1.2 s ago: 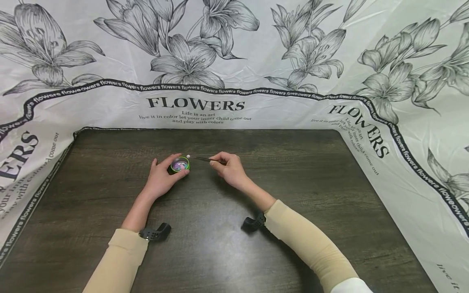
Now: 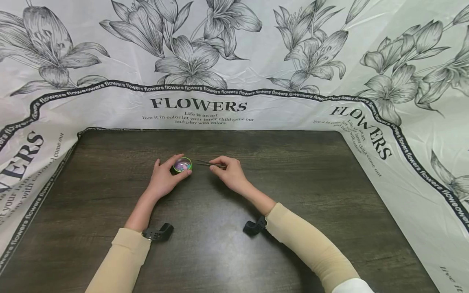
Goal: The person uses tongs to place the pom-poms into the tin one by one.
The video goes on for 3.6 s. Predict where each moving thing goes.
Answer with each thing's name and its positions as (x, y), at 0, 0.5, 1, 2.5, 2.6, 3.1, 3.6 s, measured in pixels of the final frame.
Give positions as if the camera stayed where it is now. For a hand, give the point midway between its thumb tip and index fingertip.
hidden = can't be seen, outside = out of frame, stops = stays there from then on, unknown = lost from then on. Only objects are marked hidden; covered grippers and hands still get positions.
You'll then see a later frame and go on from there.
metal tweezers: (204, 163) (229, 164) (253, 165) (268, 167) stops
right hand: (207, 166) (230, 167) (253, 167) (269, 171) stops

